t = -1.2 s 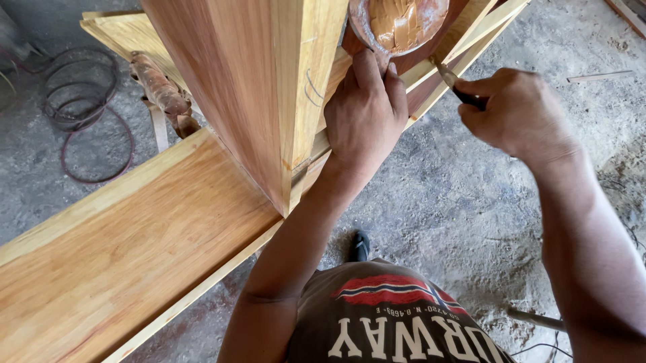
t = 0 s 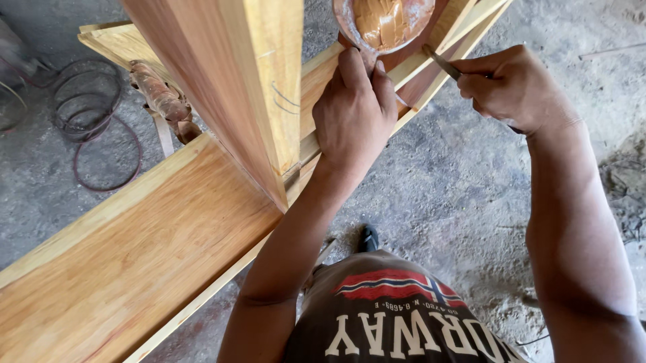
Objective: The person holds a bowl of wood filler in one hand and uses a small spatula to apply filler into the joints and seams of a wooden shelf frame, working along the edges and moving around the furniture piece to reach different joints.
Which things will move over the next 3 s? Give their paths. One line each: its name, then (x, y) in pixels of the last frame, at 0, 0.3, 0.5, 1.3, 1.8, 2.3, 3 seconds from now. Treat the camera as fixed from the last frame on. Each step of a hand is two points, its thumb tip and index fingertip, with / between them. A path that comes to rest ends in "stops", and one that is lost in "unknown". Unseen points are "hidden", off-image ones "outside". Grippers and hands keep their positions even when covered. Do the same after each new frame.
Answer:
small plastic bowl of wood filler: (384, 14) (381, 18) (373, 68) (353, 190) (315, 274) (326, 275) (321, 267)
small black-handled spatula: (456, 74) (452, 78) (439, 96) (358, 195) (357, 214) (366, 240) (365, 261)
left hand: (380, 66)/(366, 66) (378, 64)/(363, 66) (375, 71)/(360, 72) (356, 239)/(347, 233) (343, 311)/(332, 315) (342, 314)/(328, 315) (332, 308)/(319, 307)
right hand: (473, 81)/(458, 71) (458, 83)/(443, 76) (454, 106)/(442, 100) (357, 194)/(346, 188) (373, 209)/(364, 209) (379, 237)/(366, 236) (382, 253)/(369, 257)

